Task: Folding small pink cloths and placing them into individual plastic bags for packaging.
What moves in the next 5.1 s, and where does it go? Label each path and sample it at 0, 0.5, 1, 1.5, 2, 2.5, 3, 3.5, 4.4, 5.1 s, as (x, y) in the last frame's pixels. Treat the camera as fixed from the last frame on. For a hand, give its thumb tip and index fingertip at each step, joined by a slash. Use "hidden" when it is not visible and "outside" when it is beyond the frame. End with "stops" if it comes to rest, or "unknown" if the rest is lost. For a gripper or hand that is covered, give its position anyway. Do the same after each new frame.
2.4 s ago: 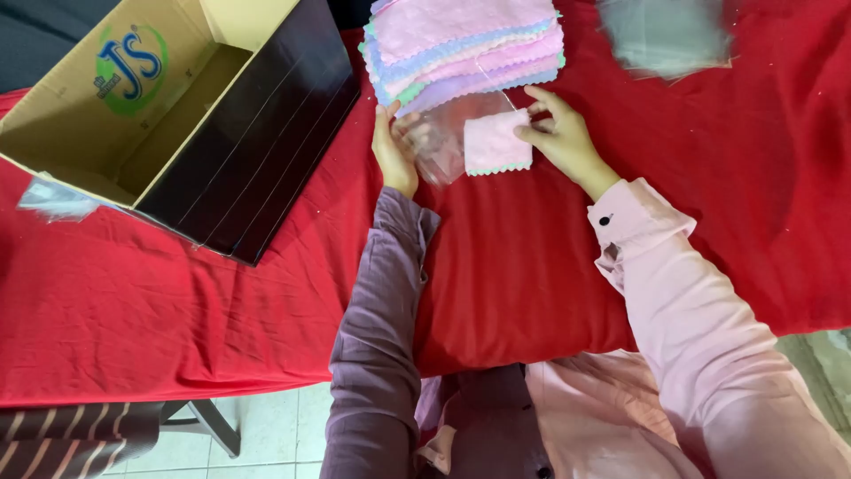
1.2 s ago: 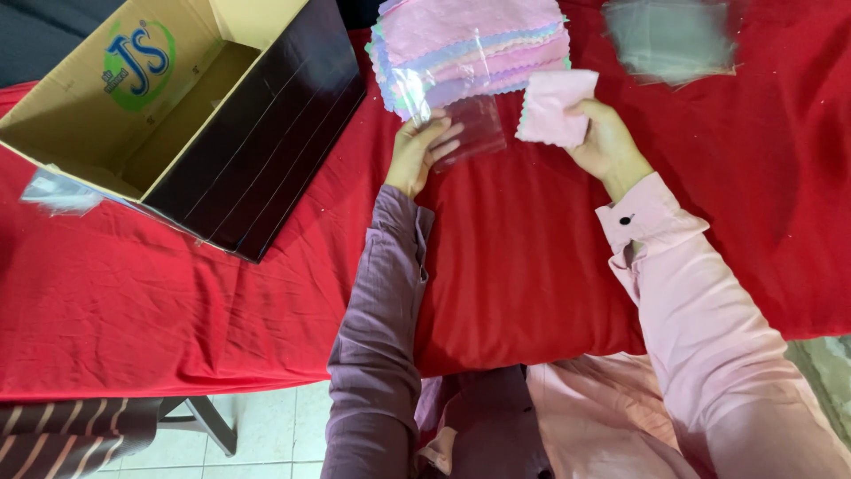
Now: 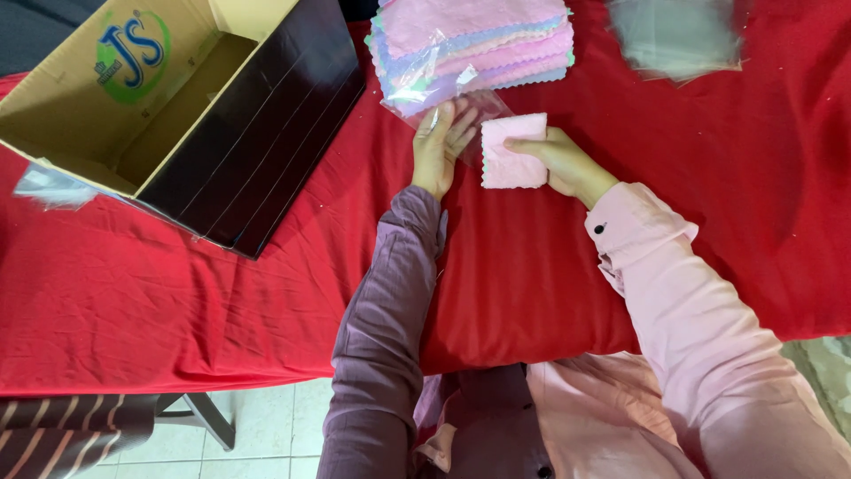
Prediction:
folded pink cloth: (513, 152) (513, 150) (512, 151) (517, 143) (527, 132) (527, 130) (540, 121) (530, 124) (533, 114) (531, 116)
clear plastic bag: (447, 106) (457, 110) (475, 109) (480, 107) (481, 102) (481, 102) (488, 103) (486, 101) stops
left hand: (450, 105)/(453, 102) (459, 106)/(463, 102) (472, 111)/(479, 97) (482, 118)/(481, 97) (483, 117)/(479, 92) (488, 119)/(485, 91) (499, 131)/(493, 94) (494, 125)/(489, 91) (494, 126)/(486, 88) (503, 132)/(490, 89)
right hand: (500, 142)/(501, 135) (499, 140)/(503, 131) (494, 141)/(497, 126) (499, 130)/(506, 111) (516, 116)/(520, 107) (506, 133)/(524, 107) (521, 123)/(553, 90) (502, 148)/(558, 69) (528, 109)/(541, 84) (566, 88)/(528, 85)

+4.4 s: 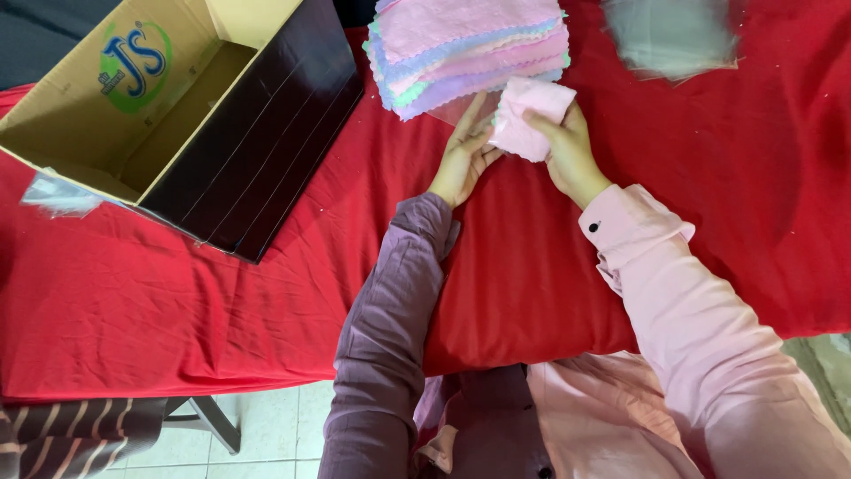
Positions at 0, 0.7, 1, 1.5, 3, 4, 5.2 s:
folded pink cloth: (531, 117) (529, 118) (528, 117) (519, 125) (524, 131) (507, 116) (511, 107)
clear plastic bag: (480, 102) (478, 101) (473, 90) (459, 101) (469, 95) (449, 90) (452, 68)
left hand: (491, 129)/(483, 91) (500, 135)/(487, 92) (488, 124)/(486, 96) (496, 123)/(496, 101) (515, 133)/(509, 100) (483, 116)/(477, 90) (454, 106)/(473, 96)
right hand: (525, 112)/(538, 86) (563, 90)/(525, 88) (545, 92)/(523, 95) (527, 102)/(509, 103) (555, 84)/(523, 93) (507, 129)/(516, 109) (527, 109)/(520, 103)

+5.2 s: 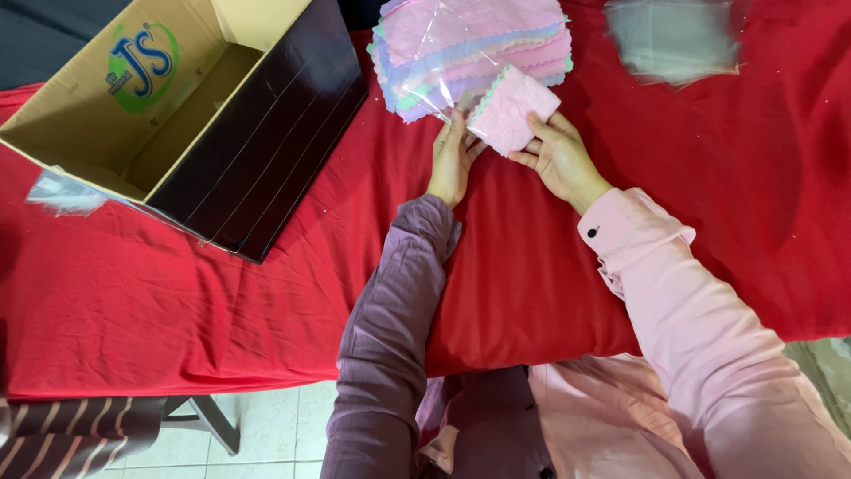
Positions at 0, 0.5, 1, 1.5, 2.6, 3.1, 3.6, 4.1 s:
clear plastic bag: (455, 71) (462, 70) (471, 78) (465, 90) (463, 88) (459, 90) (462, 93) (467, 99)
left hand: (457, 109)/(475, 99) (481, 116)/(491, 109) (499, 128)/(492, 114) (491, 124)/(485, 94) (495, 123)/(503, 113) (482, 115)/(494, 108) (494, 124)/(495, 111) (507, 130)/(503, 111)
right hand: (529, 112)/(523, 106) (535, 107)/(528, 102) (508, 139)/(543, 99) (519, 122)/(518, 112) (544, 101)/(510, 111) (522, 120)/(511, 112) (516, 128)/(511, 112) (518, 129)/(513, 112)

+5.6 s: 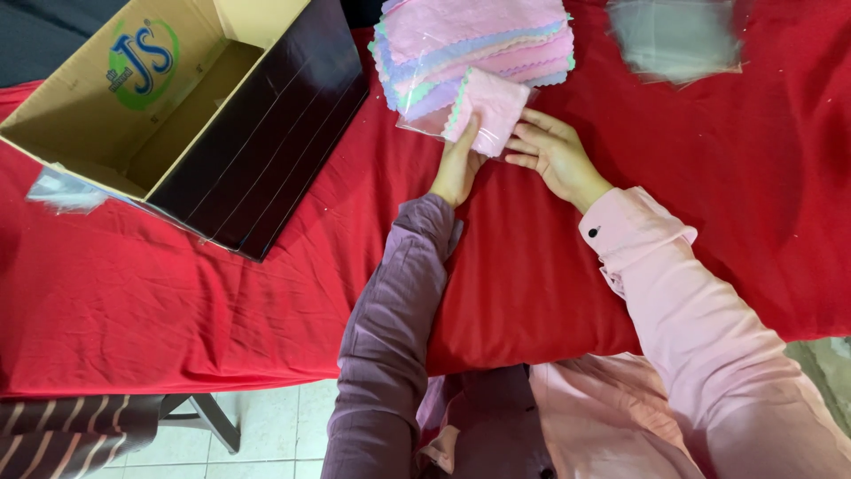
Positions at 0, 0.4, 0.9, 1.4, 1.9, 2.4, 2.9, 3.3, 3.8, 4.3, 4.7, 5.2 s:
folded pink cloth: (487, 113) (490, 115) (490, 111) (494, 113) (491, 114) (494, 115) (492, 115) (488, 111) (506, 130) (507, 124) (504, 120) (511, 127)
clear plastic bag: (467, 104) (475, 106) (482, 107) (487, 111) (489, 114) (495, 116) (496, 116) (496, 114) (507, 137) (507, 124) (508, 112) (515, 114)
left hand: (478, 113)/(477, 102) (497, 124)/(483, 103) (497, 124)/(486, 106) (499, 122)/(484, 104) (475, 110)/(474, 101) (498, 121)/(483, 103) (511, 128)/(494, 103) (513, 128)/(491, 102) (476, 123)/(474, 94) (493, 112)/(491, 96) (491, 118)/(489, 106) (497, 117)/(485, 85)
right hand: (520, 128)/(513, 113) (513, 131)/(508, 112) (514, 130)/(509, 110) (514, 130)/(511, 108) (513, 131)/(509, 110) (513, 132)/(510, 112) (513, 132)/(509, 114) (518, 127)/(517, 112) (541, 98)/(514, 121) (532, 115)/(533, 96) (530, 113)/(534, 104) (546, 101)/(554, 96)

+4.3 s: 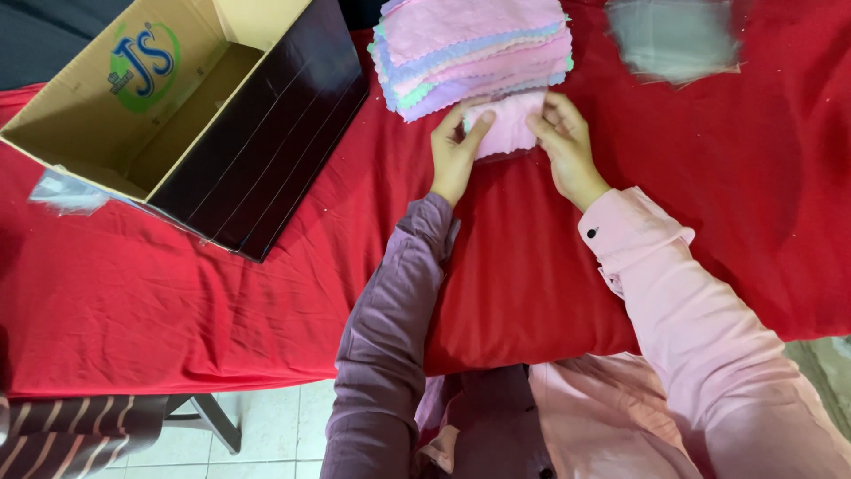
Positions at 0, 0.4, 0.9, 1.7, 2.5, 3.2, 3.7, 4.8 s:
folded pink cloth: (505, 125) (502, 122) (509, 129) (518, 127) (520, 126) (509, 157) (508, 154) (510, 134)
clear plastic bag: (505, 125) (506, 114) (513, 115) (522, 111) (529, 91) (510, 141) (509, 138) (510, 122)
left hand: (492, 114)/(489, 98) (489, 119)/(487, 107) (495, 119)/(483, 87) (500, 123)/(483, 85) (488, 110)/(479, 91) (501, 155)/(504, 124) (500, 150)/(501, 125) (480, 119)/(487, 90)
right hand: (530, 116)/(531, 97) (528, 115)/(532, 105) (544, 103)/(552, 97) (552, 99)/(552, 87) (544, 96)/(538, 90) (504, 153)/(513, 126) (506, 149)/(514, 125) (522, 127)/(542, 104)

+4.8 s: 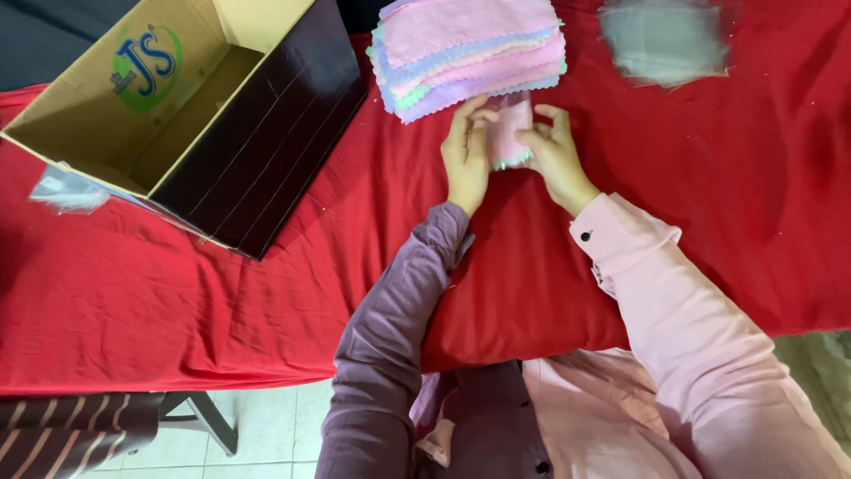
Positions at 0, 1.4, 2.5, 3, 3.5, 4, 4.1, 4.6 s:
folded pink cloth: (507, 137) (510, 148) (501, 166) (493, 168) (502, 160) (497, 163) (492, 167) (491, 169)
clear plastic bag: (507, 125) (505, 120) (498, 145) (495, 144) (500, 138) (496, 144) (490, 152) (488, 155)
left hand: (477, 122)/(484, 94) (486, 142)/(496, 126) (449, 138)/(462, 152) (441, 132)/(452, 145) (452, 132)/(465, 147) (453, 135)/(455, 149) (450, 132)/(445, 137) (496, 170)/(489, 145)
right hand: (518, 131)/(538, 108) (520, 128)/(521, 105) (534, 119)/(519, 107) (534, 130)/(539, 94) (545, 113)/(538, 137) (543, 115)/(538, 134) (548, 112)/(555, 113) (483, 172)/(493, 146)

